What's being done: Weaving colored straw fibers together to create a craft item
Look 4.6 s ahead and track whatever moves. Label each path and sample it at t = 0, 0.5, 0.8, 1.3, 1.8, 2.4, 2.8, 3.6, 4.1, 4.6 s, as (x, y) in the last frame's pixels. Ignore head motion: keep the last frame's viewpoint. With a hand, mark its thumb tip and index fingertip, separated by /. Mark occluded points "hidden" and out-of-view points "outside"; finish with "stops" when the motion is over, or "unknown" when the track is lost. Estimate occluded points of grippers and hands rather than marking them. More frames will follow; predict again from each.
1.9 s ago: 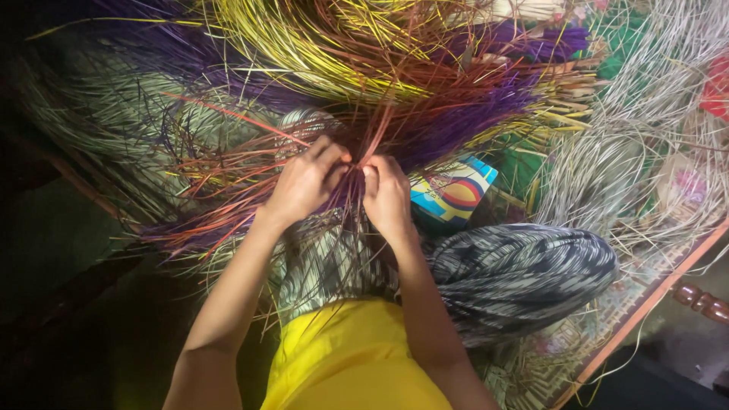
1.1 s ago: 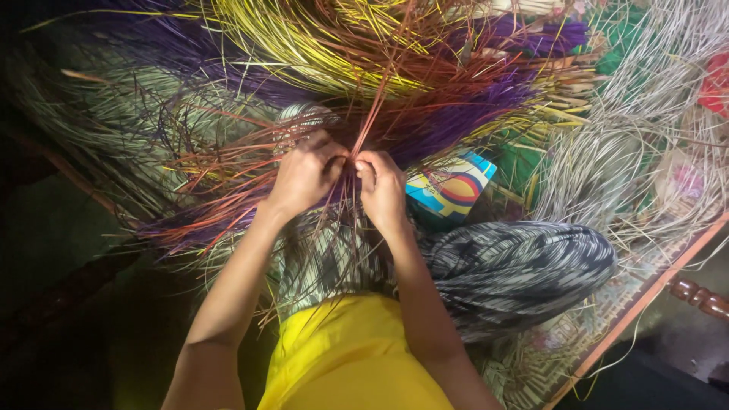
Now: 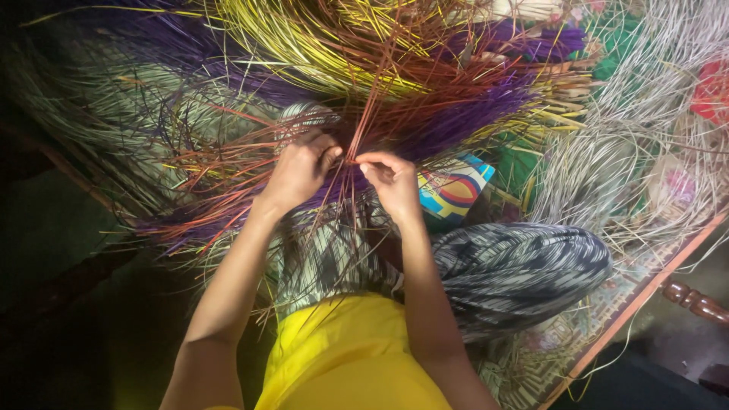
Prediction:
left hand: (340, 150)/(339, 151) (343, 160)/(339, 160) (341, 162)/(345, 159) (342, 159)/(349, 152) (345, 165)/(351, 160) (346, 168)/(351, 165) (348, 167)/(350, 163) (349, 171)/(352, 164) (349, 169)/(348, 164) (347, 165)/(349, 163)
right hand: (362, 166)/(359, 156) (360, 169)/(358, 161) (360, 167)/(361, 159) (364, 168)/(364, 160) (363, 168)/(361, 165) (351, 168)/(355, 155) (351, 167)/(356, 159) (351, 176)/(344, 181) (357, 166)/(370, 150) (361, 171)/(351, 168)

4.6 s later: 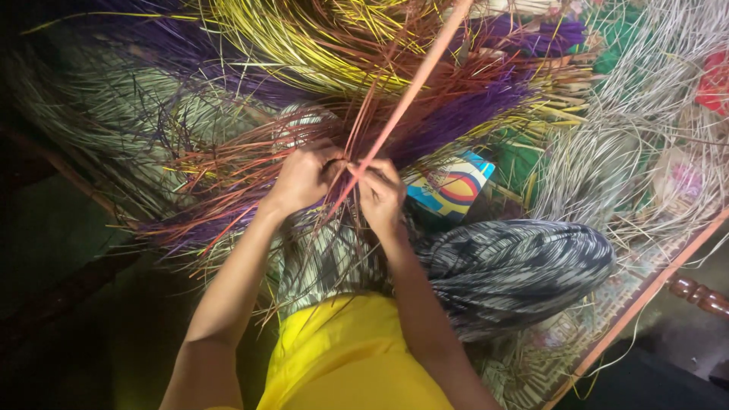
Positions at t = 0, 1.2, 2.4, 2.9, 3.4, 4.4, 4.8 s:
small woven bunch of orange straw strands: (347, 165) (346, 168) (342, 167) (342, 167) (345, 167) (354, 175) (362, 173)
left hand: (344, 165)/(347, 163) (345, 172)/(323, 165) (336, 169)/(338, 161) (335, 170)/(324, 153) (346, 170)/(340, 164) (339, 166)/(340, 166) (348, 171)/(362, 168)
right hand: (358, 171)/(348, 169) (354, 170)/(354, 163) (342, 174)/(348, 161) (341, 174)/(348, 164) (360, 176)/(367, 156) (368, 181)/(362, 174) (371, 175)/(365, 173)

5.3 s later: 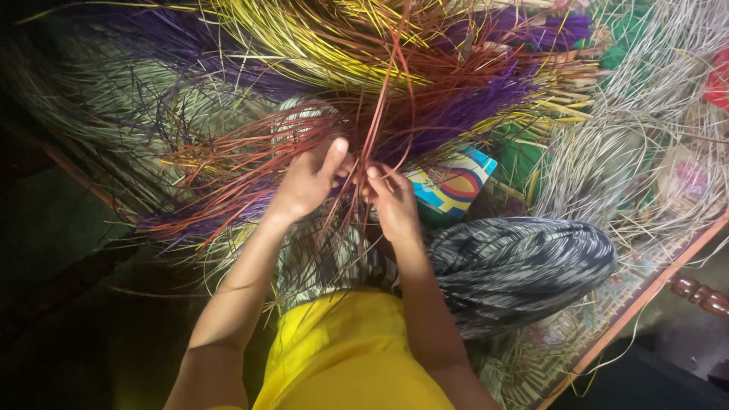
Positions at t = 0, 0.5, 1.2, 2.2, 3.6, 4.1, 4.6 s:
small woven bunch of orange straw strands: (359, 172) (358, 167) (372, 174) (370, 165) (365, 165) (351, 162) (354, 156)
left hand: (344, 141)/(353, 165) (364, 190)/(356, 146) (362, 190)/(372, 177) (380, 172)/(383, 179) (353, 159)/(356, 165) (340, 160)/(346, 167) (354, 174)/(342, 170)
right hand: (365, 171)/(363, 165) (368, 183)/(356, 166) (428, 107)/(412, 137) (374, 149)/(381, 123) (385, 96)/(379, 111) (359, 137)/(357, 119) (365, 135)/(365, 129)

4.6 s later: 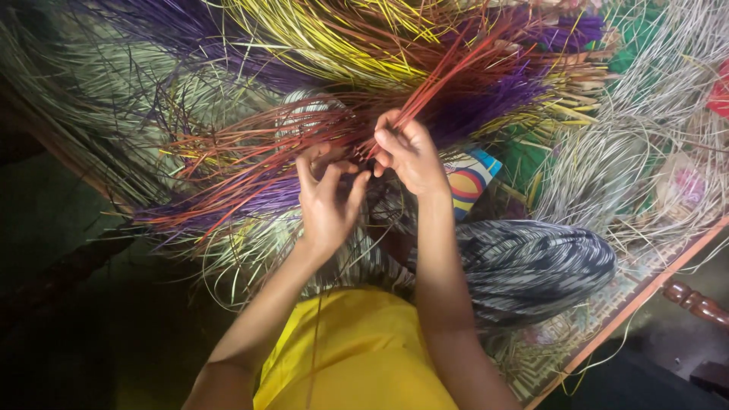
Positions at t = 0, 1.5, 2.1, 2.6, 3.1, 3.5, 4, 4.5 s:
small woven bunch of orange straw strands: (364, 155) (368, 164) (380, 193) (377, 169) (372, 150) (388, 155) (380, 154) (374, 149)
left hand: (364, 174)/(352, 170) (362, 171)/(362, 155) (300, 276)/(309, 257) (318, 251)/(313, 208) (371, 150)/(376, 143) (386, 162)/(392, 150) (371, 165)/(375, 174) (367, 155)/(371, 143)
right hand: (376, 133)/(375, 127) (369, 157)/(370, 149) (443, 120)/(430, 133) (448, 69)/(435, 78) (456, 62)/(442, 71) (454, 105)/(436, 108) (443, 105)/(445, 94) (363, 155)/(371, 128)

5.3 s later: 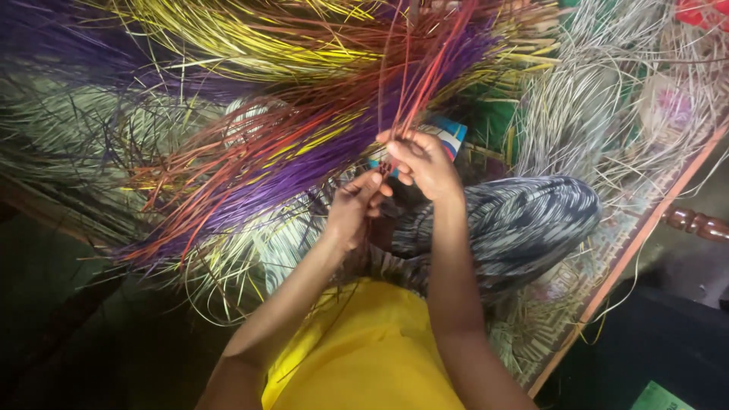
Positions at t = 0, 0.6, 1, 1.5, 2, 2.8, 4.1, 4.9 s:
small woven bunch of orange straw strands: (383, 170) (348, 172) (301, 155) (290, 150) (276, 146) (285, 149) (277, 144) (277, 142)
left hand: (380, 177)/(387, 168) (346, 178)/(347, 169) (296, 163)/(311, 176) (289, 158)/(300, 155) (275, 158)/(262, 134) (284, 157)/(278, 142) (279, 152)/(272, 140) (278, 150)/(270, 139)
right hand: (385, 146)/(388, 143) (372, 124)/(372, 116) (368, 79)/(368, 74) (331, 149)/(325, 147) (327, 162)/(320, 162) (334, 161)/(328, 160) (385, 131)/(382, 134) (422, 122)/(420, 114)

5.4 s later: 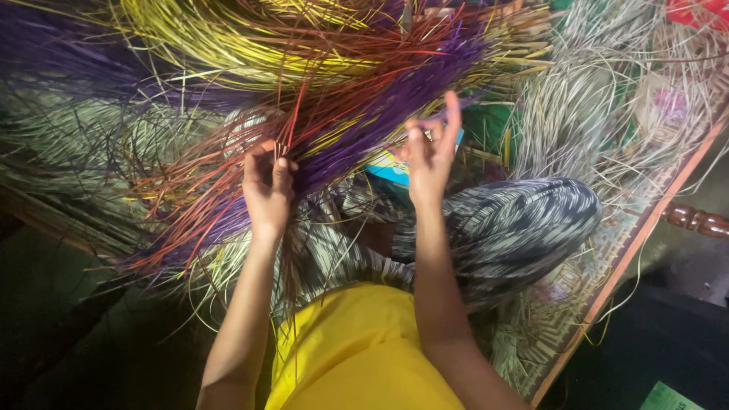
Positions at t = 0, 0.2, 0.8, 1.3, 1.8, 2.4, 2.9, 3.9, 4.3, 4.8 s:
small woven bunch of orange straw strands: (280, 151) (284, 153) (252, 150) (268, 146) (267, 153) (281, 149) (270, 115) (283, 134) (272, 173) (324, 167)
bundle of purple, yellow and orange straw: (312, 140) (312, 140) (312, 140) (314, 147) (314, 148) (315, 143) (299, 126) (312, 136) (320, 140) (333, 123)
left hand: (281, 160)/(274, 146) (284, 160)/(281, 146) (255, 158)/(241, 143) (270, 156)/(259, 144) (269, 163)/(258, 150) (311, 160)/(266, 124) (298, 138)/(258, 88) (316, 144)/(287, 125) (303, 159)/(283, 164) (341, 167)/(345, 176)
right hand: (414, 130)/(456, 98) (372, 151)/(381, 126) (412, 145)/(401, 125) (366, 169)/(351, 167) (421, 158)/(432, 155) (352, 136)/(350, 145) (416, 144)/(425, 147) (337, 95)/(330, 99) (309, 112)/(314, 114) (344, 103)/(346, 112)

